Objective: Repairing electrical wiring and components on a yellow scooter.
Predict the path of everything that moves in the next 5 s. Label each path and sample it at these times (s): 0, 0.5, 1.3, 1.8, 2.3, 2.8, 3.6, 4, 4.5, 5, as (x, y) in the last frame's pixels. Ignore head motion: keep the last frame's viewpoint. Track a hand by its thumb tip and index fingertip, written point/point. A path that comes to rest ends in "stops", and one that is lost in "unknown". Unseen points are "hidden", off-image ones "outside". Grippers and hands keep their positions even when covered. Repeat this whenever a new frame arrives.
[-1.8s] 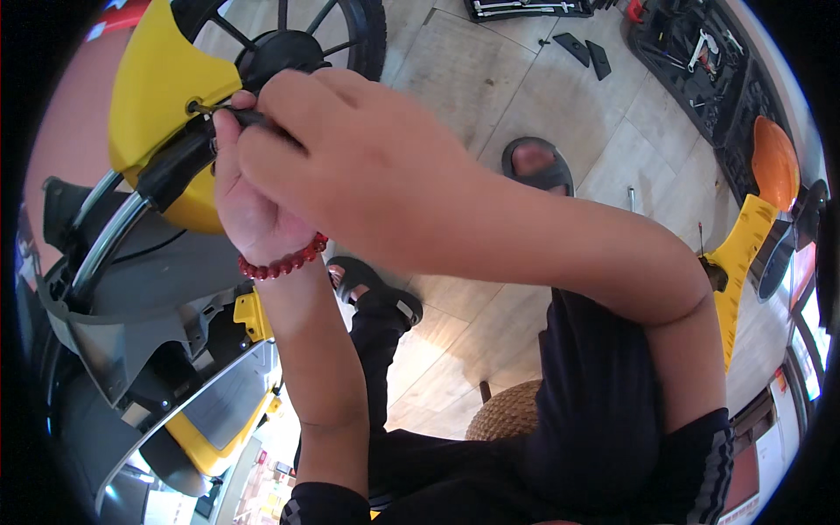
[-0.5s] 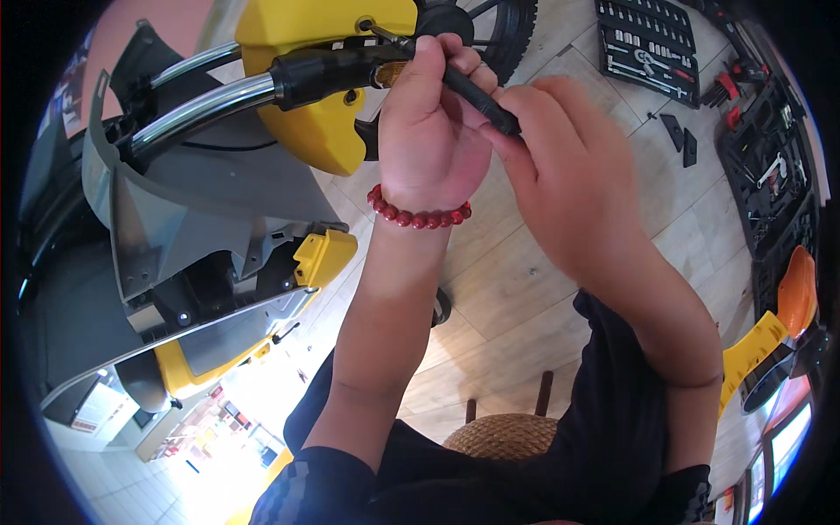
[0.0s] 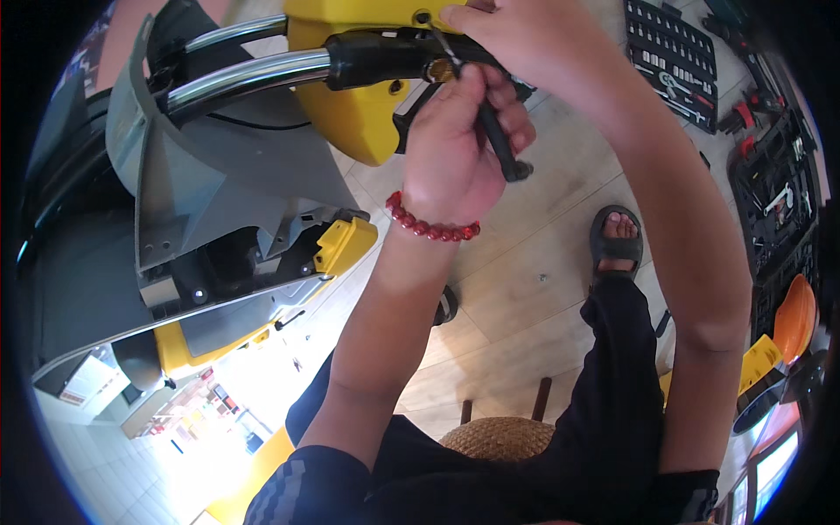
black L-shaped socket screwdriver: (483, 112) (476, 195) (480, 208) (484, 211) (485, 211) (476, 212) (478, 210) (470, 206) (482, 192) hidden
small dark screw: (423, 17) hidden hidden hidden hidden hidden hidden hidden (523, 93) (551, 113)
left hand: (462, 67)/(495, 81) (478, 179)/(492, 194) (491, 195)/(497, 214) (494, 195)/(500, 213) (494, 197)/(501, 214) (484, 200)/(490, 214) (477, 194)/(493, 208) (466, 188)/(486, 200) (453, 174)/(500, 156) unknown
right hand: (463, 15)/(493, 32) (435, 1)/(455, 11) (432, 1)/(461, 23) (420, 3)/(443, 15) (434, 9)/(454, 25) (437, 13)/(451, 16) (434, 5)/(448, 10) (472, 30)/(472, 24) (531, 97)/(525, 82) (564, 121)/(554, 105)

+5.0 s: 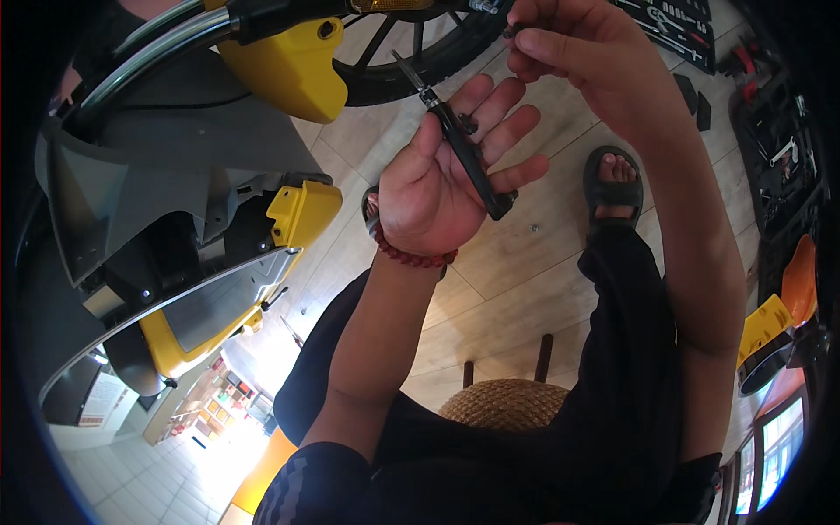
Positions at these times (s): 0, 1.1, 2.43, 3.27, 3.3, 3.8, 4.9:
black L-shaped socket screwdriver: hidden (465, 148) (490, 115) (570, 119) (571, 119) hidden (547, 18)
small dark screw: (511, 31) (634, 89) (646, 100) stops
black screw with wide head: hidden hidden hidden (421, 83) (423, 82) (440, 79) outside
right hand: (528, 39)/(515, 25) (634, 91)/(640, 88) (519, 159)/(514, 106) (620, 148)/(606, 133) (618, 149)/(605, 134) unknown

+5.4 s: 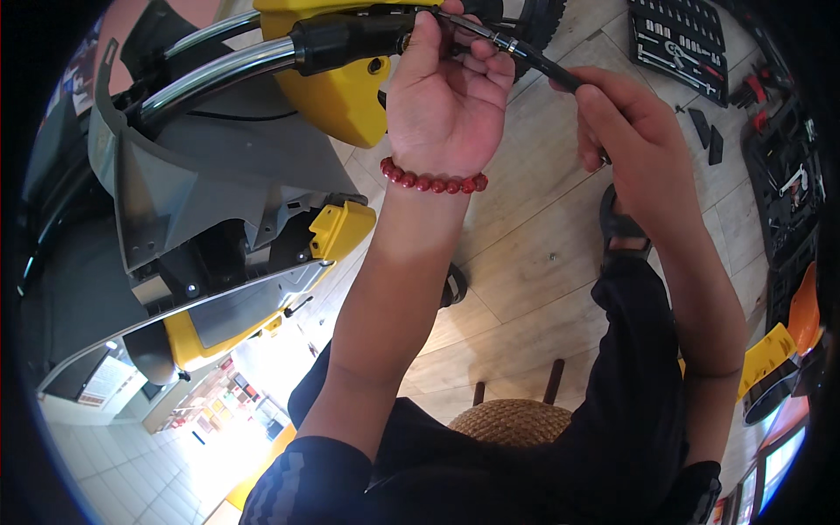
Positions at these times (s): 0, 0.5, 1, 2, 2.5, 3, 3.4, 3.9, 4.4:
black L-shaped socket screwdriver: (542, 66) (547, 73) (542, 76) (504, 34) (502, 29) (499, 28) (483, 29) stops
black screw with wide head: (430, 10) (437, 11) (435, 13) hidden hidden hidden outside hidden hidden
left hand: (417, 16)/(451, 4) (426, 19)/(459, 4) (419, 21)/(461, 2) (458, 32)/(492, 17) (458, 25)/(487, 9) (470, 47)/(488, 51) outside outside outside
right hand: (582, 93)/(557, 85) (592, 108)/(564, 96) unknown

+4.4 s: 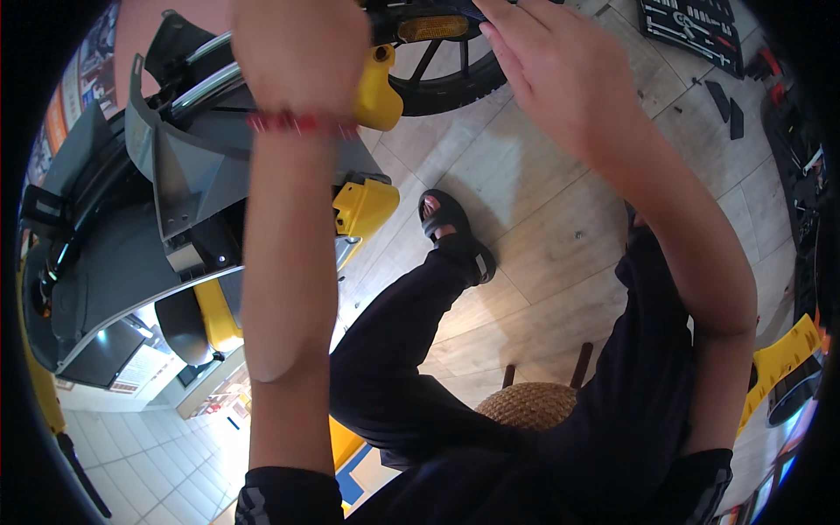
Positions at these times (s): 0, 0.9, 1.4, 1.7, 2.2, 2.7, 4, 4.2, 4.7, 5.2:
black L-shaped socket screwdriver: (466, 8) (502, 8) (494, 12) (484, 11) (479, 9) (469, 23) (475, 6) (471, 12) (484, 8) (478, 11)
right hand: (502, 38)/outside (543, 48)/(541, 3) (524, 24)/outside (512, 11)/(517, 77) (532, 42)/(572, 68) (509, 47)/(526, 94) (507, 53)/(544, 48) (510, 1)/(542, 51) (527, 91)/(548, 97) outside/(541, 27)

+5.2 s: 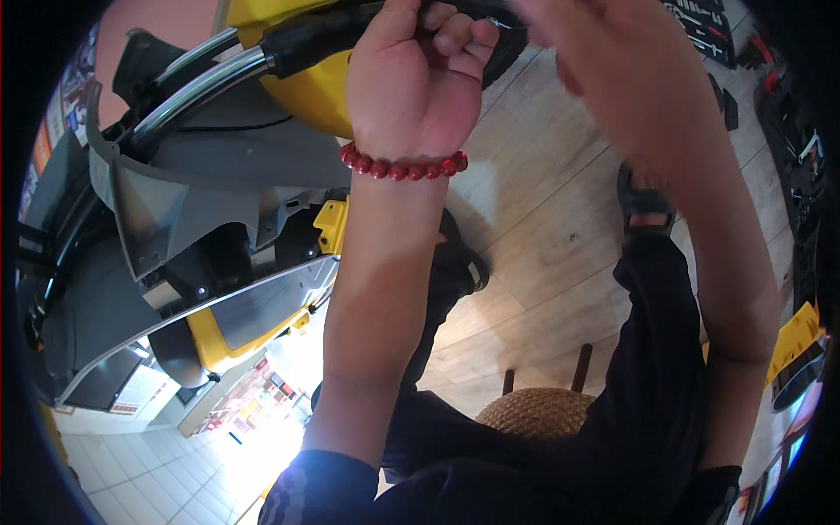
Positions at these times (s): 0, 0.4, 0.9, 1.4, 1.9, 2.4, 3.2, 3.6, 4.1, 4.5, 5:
black L-shaped socket screwdriver: (463, 4) (459, 7) outside (460, 14) (466, 0) (447, 15) (454, 2) outside (464, 2) (448, 3) (451, 4)
right hand: outside/(538, 18) (507, 14)/(547, 67) (514, 52)/(556, 38) (501, 84)/(535, 53) (492, 88)/(551, 89) (481, 56)/(529, 90) (504, 34)/(544, 48) (493, 15)/(565, 56) (471, 12)/(520, 96) outside/(525, 59) (521, 19)/(532, 8)

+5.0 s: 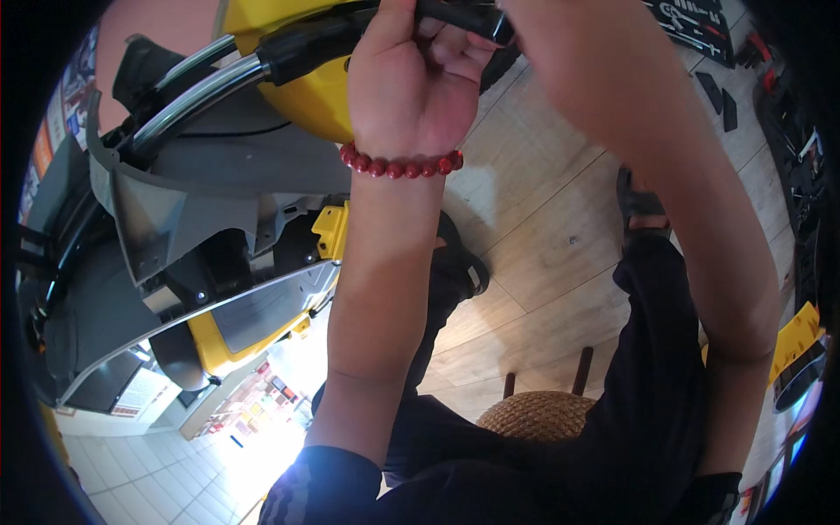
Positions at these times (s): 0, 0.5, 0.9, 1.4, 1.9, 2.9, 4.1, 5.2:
black L-shaped socket screwdriver: (444, 10) (443, 13) (437, 20) (425, 21) (469, 28) (442, 100) (440, 98) (433, 87)
left hand: outside outside outside outside (418, 4)/(477, 7) (407, 80)/(451, 86) (406, 84)/(447, 84) (396, 70)/(435, 60)
right hand: (513, 24)/(523, 13) (487, 59)/(535, 41) (449, 74)/(505, 62) (453, 26)/(487, 47) (465, 55)/(486, 38) (470, 131)/(476, 120) (463, 128)/(469, 118) (463, 75)/(488, 130)

